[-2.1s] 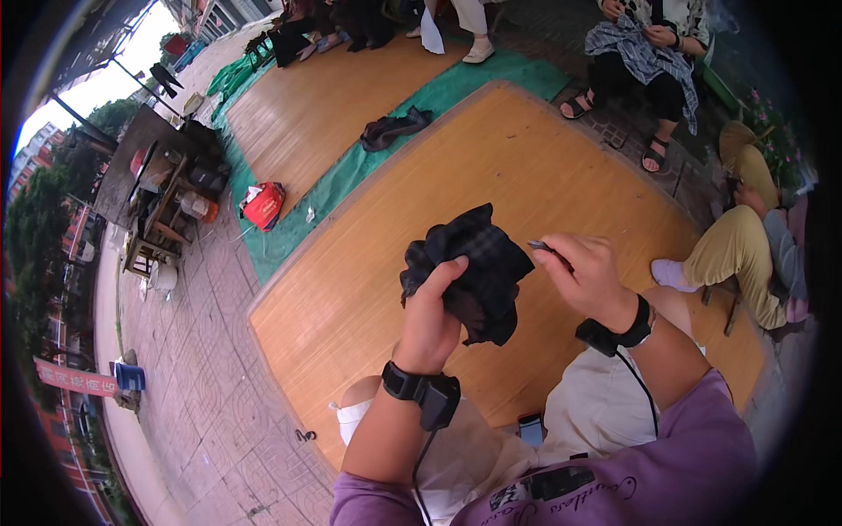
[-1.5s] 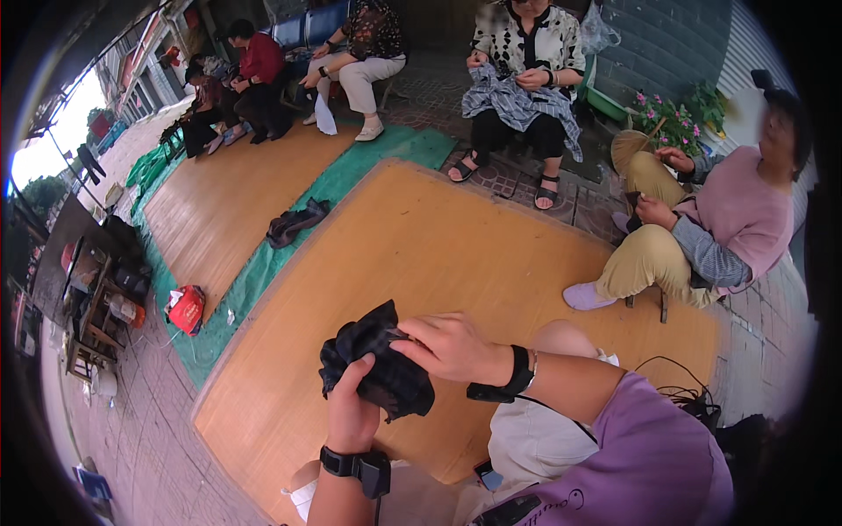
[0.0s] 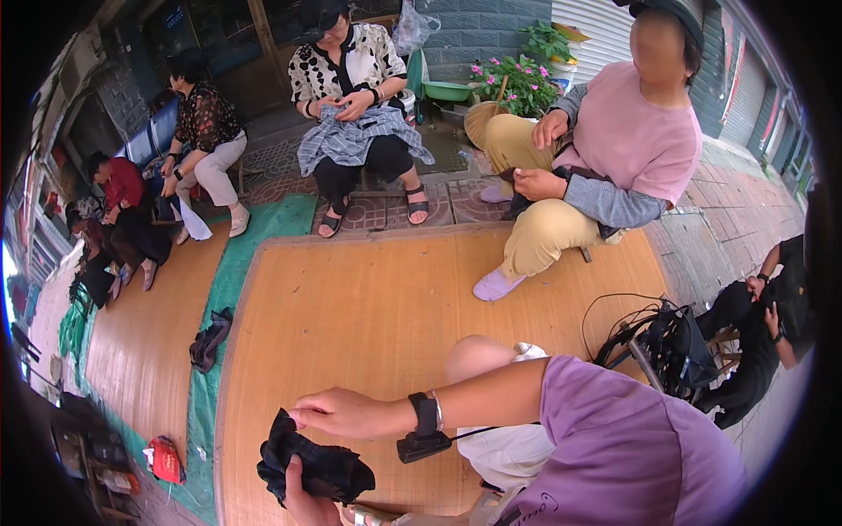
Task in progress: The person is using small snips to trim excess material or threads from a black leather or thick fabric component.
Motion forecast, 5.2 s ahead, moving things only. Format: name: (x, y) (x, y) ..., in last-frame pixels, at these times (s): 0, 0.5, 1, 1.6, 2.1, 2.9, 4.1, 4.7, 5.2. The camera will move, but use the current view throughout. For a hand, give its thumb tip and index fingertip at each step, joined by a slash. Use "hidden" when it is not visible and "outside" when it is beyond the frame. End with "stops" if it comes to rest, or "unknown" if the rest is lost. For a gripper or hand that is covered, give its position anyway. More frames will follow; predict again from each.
dark plaid fabric piece: (316, 466) (332, 472) (335, 468) (330, 466) (319, 453) (289, 477) (293, 464) (295, 468) (295, 471)
small thread snips: hidden hidden (295, 427) (304, 416) (313, 407) (311, 414) (287, 425) (300, 431) (296, 439)
left hand: (294, 459)/(291, 445) (303, 457)/(306, 443) (306, 454)/(307, 439) (300, 456)/(307, 440) (298, 449)/(303, 432) (261, 470)/(270, 449) (262, 462)/(273, 439) (262, 471)/(275, 446) (265, 473)/(274, 448)
right hand: (294, 414)/(296, 420) (297, 432)/(315, 437) (295, 428)/(311, 438) (295, 432)/(316, 441) (309, 409)/(327, 424) (308, 425)/(311, 416) (283, 425)/(301, 437) (294, 443)/(296, 430) (295, 448)/(296, 436)

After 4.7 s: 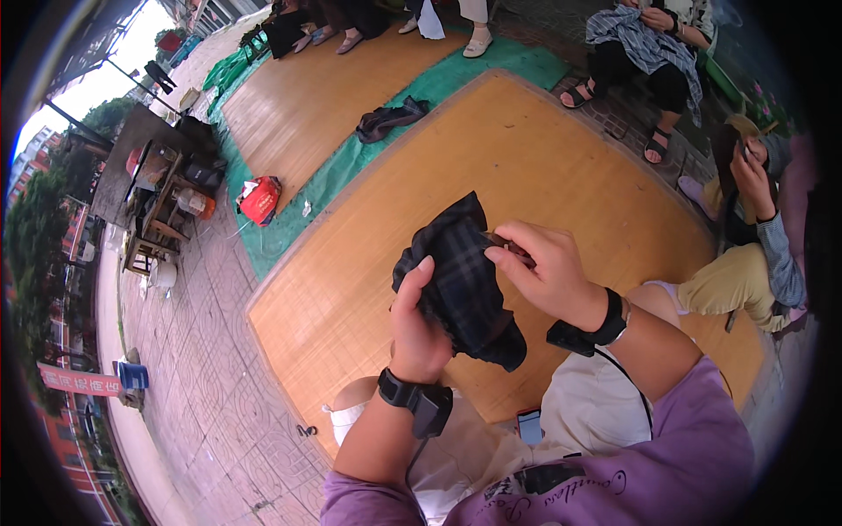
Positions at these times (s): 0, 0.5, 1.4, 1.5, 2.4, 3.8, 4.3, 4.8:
dark plaid fabric piece: (459, 279) (461, 282) (462, 284) (462, 284) (457, 282) (461, 279) (451, 272) (441, 265)
small thread snips: (507, 246) (502, 251) (504, 250) (507, 249) (504, 257) (509, 226) (495, 258) (499, 264)
left hand: (421, 258)/(453, 242) (427, 263)/(455, 243) (419, 267)/(454, 245) (419, 267)/(453, 245) (418, 266)/(452, 243) (450, 271)/(462, 251) (466, 269)/(463, 249) (463, 274)/(460, 259)
right hand: (490, 253)/(501, 242) (491, 259)/(505, 247) (493, 258)/(508, 251) (495, 257)/(508, 250) (491, 271)/(508, 252) (509, 231)/(505, 248) (495, 262)/(502, 280) (494, 269)/(497, 283)

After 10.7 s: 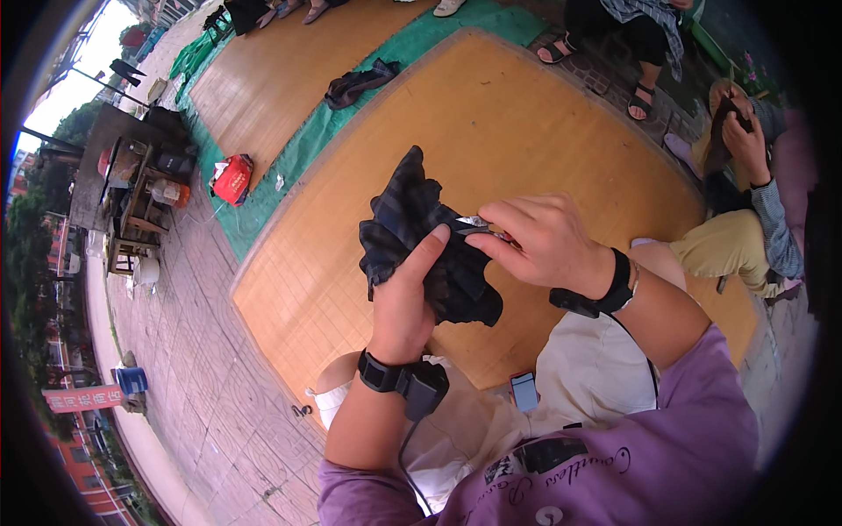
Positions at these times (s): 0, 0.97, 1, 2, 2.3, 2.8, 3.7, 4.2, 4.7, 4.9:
small thread snips: (484, 230) (496, 213) (498, 212) (490, 226) (491, 227) (494, 223) (490, 231) stops
left hand: (442, 232)/(432, 206) (444, 233)/(435, 204) (444, 233)/(435, 204) (458, 237)/(449, 216) (459, 238)/(448, 216) (456, 238)/(443, 212) (458, 240)/(442, 217) (458, 241)/(440, 213) (453, 239)/(436, 213) (451, 237)/(434, 212)
right hand: (477, 239)/(499, 228) (487, 221)/(508, 220) (487, 220)/(507, 219) (481, 232)/(496, 248) (481, 233)/(495, 251) (482, 227)/(492, 247) (484, 237)/(495, 254) stops

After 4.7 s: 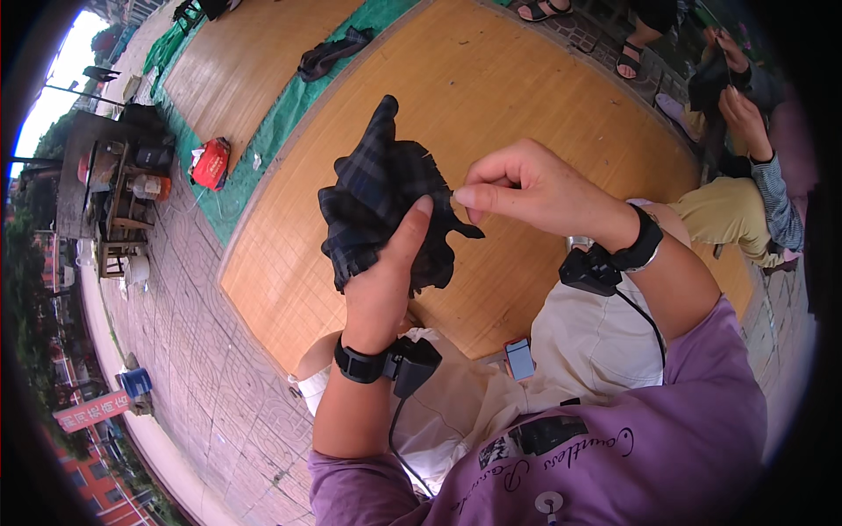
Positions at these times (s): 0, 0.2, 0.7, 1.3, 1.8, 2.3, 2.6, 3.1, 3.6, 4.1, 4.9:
small thread snips: (467, 192) (463, 188) (470, 199) (471, 200) (472, 190) (473, 189) (476, 199) (481, 200) stops
left hand: (423, 204)/(404, 176) (420, 201)/(402, 175) (429, 203)/(410, 179) (428, 204)/(408, 176) (429, 204)/(411, 179) (426, 203)/(413, 183) (430, 203)/(415, 187) (448, 207)/(434, 200) (445, 207)/(429, 195) (448, 209)/(427, 189) (447, 208)/(427, 189)
right hand: (462, 201)/(478, 218) (463, 195)/(474, 213) (463, 209)/(481, 224) (465, 209)/(488, 224) (467, 200)/(487, 218) (474, 197)/(493, 216) (477, 208)/(497, 224) (473, 211)/(495, 229) (475, 210)/(499, 228) (477, 215)/(501, 227) (480, 213)/(505, 228)

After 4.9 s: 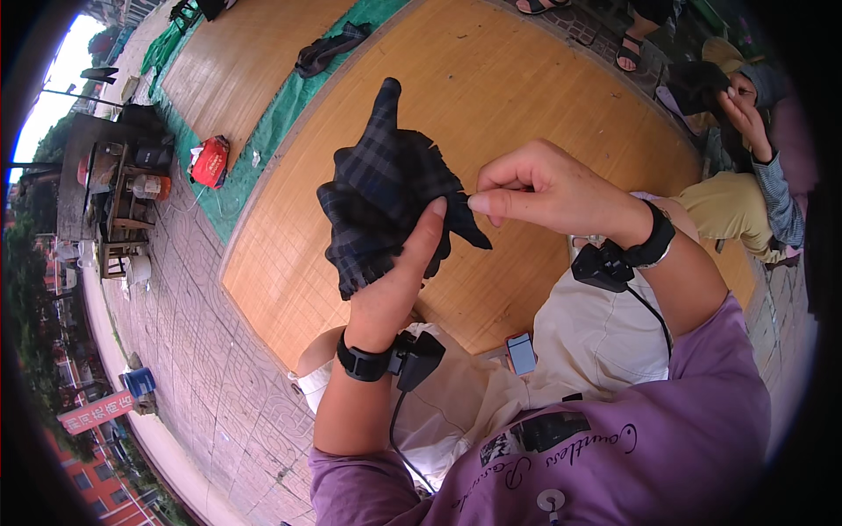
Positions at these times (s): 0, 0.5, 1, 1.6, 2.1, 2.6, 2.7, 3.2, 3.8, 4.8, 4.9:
dark plaid fabric piece: (388, 191) (395, 195) (415, 198) (397, 187) (395, 171) (433, 199) (447, 200) (478, 188) (397, 178) (397, 188) (403, 191)
small thread snips: (482, 196) (483, 188) (500, 140) (509, 131) (532, 81) (508, 96) (515, 94) (535, 101) (489, 131) (455, 141) (452, 146)
left hand: (443, 204)/(422, 185) (441, 208)/(419, 180) (429, 202)/(417, 165) (351, 192)/(373, 152) (392, 175)/(418, 134) (450, 180)/(454, 156) (461, 182)/(473, 162) (468, 194)/(481, 169) (408, 200)/(406, 168) (390, 197)/(391, 178) (398, 198)/(400, 178)
right hand: (476, 209)/(503, 224) (478, 200)/(505, 219) (497, 143)/(511, 180) (485, 135)/(490, 153) (512, 97)/(498, 80) (484, 119)/(473, 96) (487, 118)/(476, 93) (499, 128)/(498, 107) (464, 146)/(458, 126) (449, 125)/(430, 162) (446, 124)/(434, 162)

